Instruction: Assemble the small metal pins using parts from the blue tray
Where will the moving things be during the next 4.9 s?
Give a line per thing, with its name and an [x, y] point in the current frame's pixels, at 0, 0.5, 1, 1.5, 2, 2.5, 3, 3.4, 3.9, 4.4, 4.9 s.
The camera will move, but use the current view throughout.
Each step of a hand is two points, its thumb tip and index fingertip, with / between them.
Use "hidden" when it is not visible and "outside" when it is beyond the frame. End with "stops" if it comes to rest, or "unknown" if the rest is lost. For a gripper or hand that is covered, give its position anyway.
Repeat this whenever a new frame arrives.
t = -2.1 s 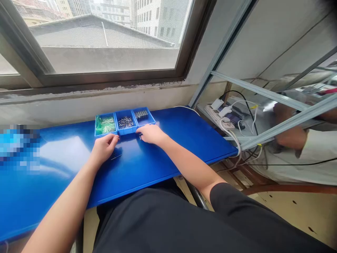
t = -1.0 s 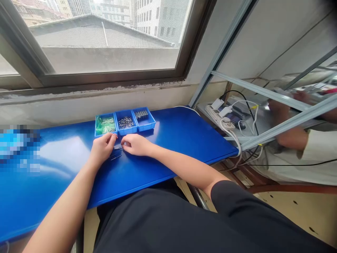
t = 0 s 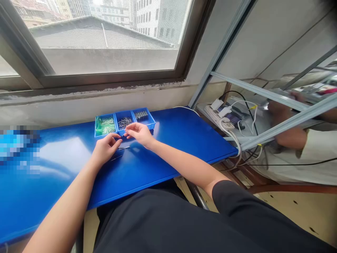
right hand: [124, 131]/[126, 130] [123, 135]/[124, 133] [122, 136]/[122, 134] [123, 136]/[122, 134] [123, 136]/[122, 135] [123, 136]/[123, 134] [123, 136]/[122, 134] [122, 137]/[121, 135] stops

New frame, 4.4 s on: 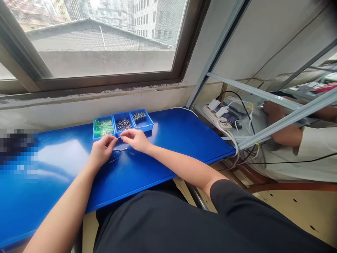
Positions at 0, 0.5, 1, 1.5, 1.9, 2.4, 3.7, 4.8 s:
left hand: [117, 140]/[116, 142] [116, 140]/[116, 144] [121, 144]/[121, 137] [120, 142]/[119, 141] [120, 142]/[120, 140] [117, 140]/[118, 142] [117, 141]/[117, 142] [117, 140]/[114, 147]

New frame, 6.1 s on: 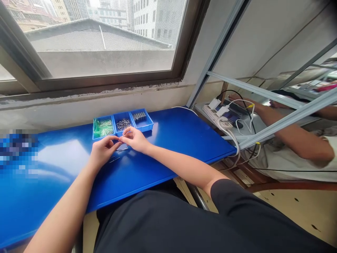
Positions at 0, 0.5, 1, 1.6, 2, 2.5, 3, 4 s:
left hand: [121, 144]/[119, 141] [116, 140]/[116, 140] [118, 141]/[117, 139] [117, 141]/[117, 140] [117, 141]/[117, 142] [118, 141]/[117, 143] [113, 139]/[115, 139] [115, 140]/[116, 142]
right hand: [119, 139]/[124, 136] [119, 139]/[122, 137] [119, 137]/[121, 137] [120, 137]/[122, 136] [119, 138]/[122, 137] [118, 141]/[121, 139] [124, 131]/[124, 128] [137, 139]/[136, 140]

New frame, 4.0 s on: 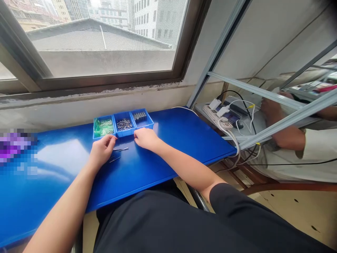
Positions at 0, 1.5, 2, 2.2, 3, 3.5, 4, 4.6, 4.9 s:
thin metal pin: [121, 149] [121, 149] [120, 148] [119, 144] [121, 138] stops
right hand: [137, 139]/[136, 139] [127, 149]/[127, 148] [125, 148]/[124, 149] [125, 145]/[121, 143] [120, 137]/[123, 136] [120, 139]/[120, 138] stops

